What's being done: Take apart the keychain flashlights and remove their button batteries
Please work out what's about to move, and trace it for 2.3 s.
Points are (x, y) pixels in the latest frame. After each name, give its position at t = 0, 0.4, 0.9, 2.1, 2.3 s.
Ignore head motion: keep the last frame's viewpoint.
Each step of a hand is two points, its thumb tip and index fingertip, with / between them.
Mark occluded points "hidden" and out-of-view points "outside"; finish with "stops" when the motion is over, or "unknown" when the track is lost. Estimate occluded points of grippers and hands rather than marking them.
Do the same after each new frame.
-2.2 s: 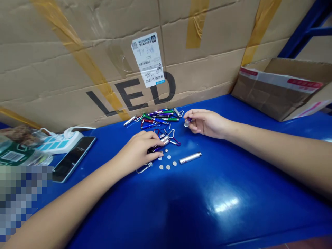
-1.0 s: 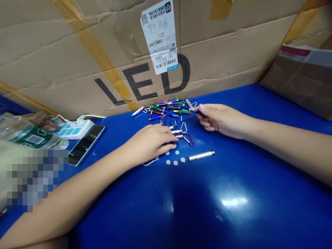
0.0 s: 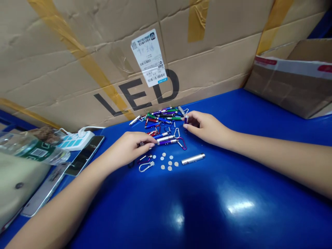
black keychain flashlight: (133, 163) (133, 163) (132, 154) (171, 181) (167, 177)
left hand: (153, 144)/(157, 144) (148, 142)/(153, 144) (140, 151)/(139, 149) (165, 185)/(153, 186) (168, 184)/(156, 182)
right hand: (183, 125)/(185, 124) (188, 125)/(184, 123) (187, 127)/(184, 123) (172, 191)/(167, 202) (171, 178)/(181, 192)

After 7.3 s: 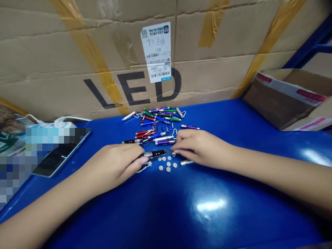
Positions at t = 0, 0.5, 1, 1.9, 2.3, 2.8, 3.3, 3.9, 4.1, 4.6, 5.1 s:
black keychain flashlight: (155, 154) (163, 160) (163, 153) (166, 156) (166, 156) (165, 156) (168, 154) (179, 173) (183, 172) hidden hidden
left hand: (146, 158)/(140, 162) (162, 162)/(153, 163) (159, 150)/(154, 165) (161, 153)/(154, 165) (166, 171)/(167, 153) (160, 151)/(154, 167) (156, 145)/(151, 163) (151, 149)/(142, 157) (151, 148)/(143, 154) (173, 192)/(166, 183) (166, 178)/(161, 183)
right hand: (176, 151)/(174, 156) (165, 161)/(170, 167) (163, 156)/(168, 155) (160, 160)/(166, 163) (161, 162)/(166, 167) (163, 160)/(167, 158) (168, 158)/(168, 155) (179, 177)/(179, 174) (182, 176)/(183, 174) (184, 170)/(187, 171) (175, 170)/(178, 174)

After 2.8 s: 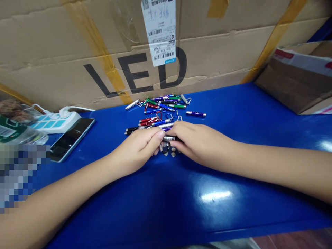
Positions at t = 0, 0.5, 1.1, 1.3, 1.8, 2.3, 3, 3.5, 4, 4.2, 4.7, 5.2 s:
black keychain flashlight: (170, 139) (172, 138) (184, 158) (188, 156) hidden hidden hidden (202, 151) stops
purple keychain flashlight: (169, 130) (169, 130) (169, 130) (169, 130) (169, 130) (169, 130) (169, 130) (169, 130) (167, 127) (164, 125) (166, 127) (162, 129)
end cap with purple carabiner: hidden hidden (182, 131) (182, 131) (182, 131) (182, 131) (183, 130) (183, 129) (178, 124) (175, 123) (179, 124) (180, 126)
left hand: (164, 133)/(158, 150) (160, 128)/(156, 145) (155, 133)/(146, 142) (155, 134)/(147, 140) (179, 175)/(171, 167) (170, 162)/(166, 167) (176, 165)/(177, 162) (176, 151)/(174, 153) (165, 132)/(163, 126) (164, 130)/(161, 125) (165, 132)/(166, 126) (170, 131)/(163, 135)
right hand: (168, 143)/(172, 142) (172, 141)/(173, 139) (184, 161)/(184, 159) (188, 160)/(188, 158) (190, 154)/(193, 155) (180, 155)/(183, 158) (180, 147)/(183, 149) (184, 126)/(182, 127) (175, 126)/(176, 125) (173, 125)/(172, 126) (172, 131)/(185, 132) (173, 128)/(181, 132)

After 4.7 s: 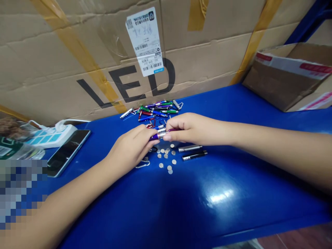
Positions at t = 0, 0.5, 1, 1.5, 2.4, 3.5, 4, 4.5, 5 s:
purple keychain flashlight: (157, 136) (154, 138) (155, 142) (155, 147) hidden hidden hidden hidden hidden
end cap with purple carabiner: (168, 132) (170, 133) (171, 134) (172, 135) hidden (176, 138) (173, 134) stops
silver keychain flashlight: (162, 131) (162, 131) (162, 131) (162, 131) (162, 131) (162, 131) (162, 131) (165, 130) (164, 122)
left hand: (156, 141)/(157, 134) (160, 139)/(155, 143) (161, 142)/(162, 142) (157, 145)/(160, 141) (164, 147)/(166, 145) (166, 148)/(169, 147) (164, 146)/(161, 146) (159, 150)/(157, 149) (161, 142)/(164, 144)
right hand: (162, 139)/(175, 139) (163, 136)/(173, 138) (167, 139)/(173, 136) (173, 135)/(178, 134) (174, 136)/(172, 139) (179, 136)/(177, 137) (173, 129)/(169, 127) (169, 130)/(168, 130) (174, 122)/(172, 121)

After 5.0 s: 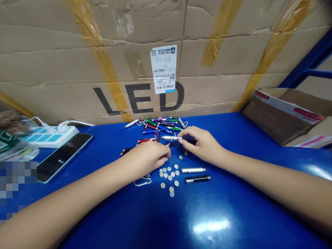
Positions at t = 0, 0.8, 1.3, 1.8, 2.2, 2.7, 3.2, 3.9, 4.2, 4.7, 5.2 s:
silver keychain flashlight: (170, 138) (173, 139) (167, 141) (171, 152) (164, 155) (161, 155) (162, 158) (163, 158) (165, 155) (167, 156) (159, 144)
end cap with silver carabiner: (181, 139) (183, 141) (182, 145) (180, 152) (177, 154) (179, 149) (181, 144) stops
left hand: (165, 158)/(168, 162) (166, 141)/(167, 139) (171, 146)/(169, 142) (173, 149)/(162, 159) (171, 156)/(167, 161) (165, 158)/(162, 159) (169, 164)/(169, 163) (168, 165)/(165, 165) (173, 163)/(174, 160) (169, 161)/(172, 163) (172, 146)/(167, 148)
right hand: (181, 140)/(179, 138) (179, 140)/(183, 146) (179, 147)/(181, 150) (179, 152)/(185, 154) (180, 156)/(188, 156) (181, 150)/(188, 150) (181, 145)/(180, 143) (184, 155)/(180, 157) (182, 159)/(178, 159) (183, 157)/(182, 159) (187, 136)/(186, 138)

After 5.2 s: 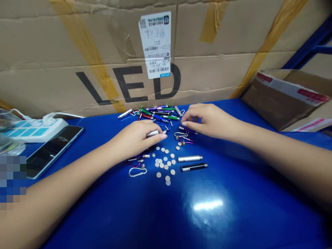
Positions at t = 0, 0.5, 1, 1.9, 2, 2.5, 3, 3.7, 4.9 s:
silver keychain flashlight: (153, 133) (156, 138) (161, 137) (169, 130) (167, 130) hidden hidden hidden (172, 141)
end cap with silver carabiner: (180, 135) (178, 134) (178, 134) (176, 129) (174, 131) (173, 136) (173, 144) (173, 155) (180, 135)
left hand: (168, 135)/(163, 137) (164, 143)/(166, 136) (172, 141)/(169, 138) (178, 133)/(174, 128) (176, 133)/(170, 128) (172, 139)/(171, 133) (169, 144)/(173, 140) (170, 152)/(173, 147) (179, 138)/(179, 140)
right hand: (184, 124)/(183, 126) (183, 134)/(181, 136) (182, 135)/(183, 137) (175, 136)/(174, 135) (174, 138)/(177, 136) (173, 142)/(175, 134) (173, 150)/(179, 147) (173, 164)/(175, 153) (183, 134)/(190, 151)

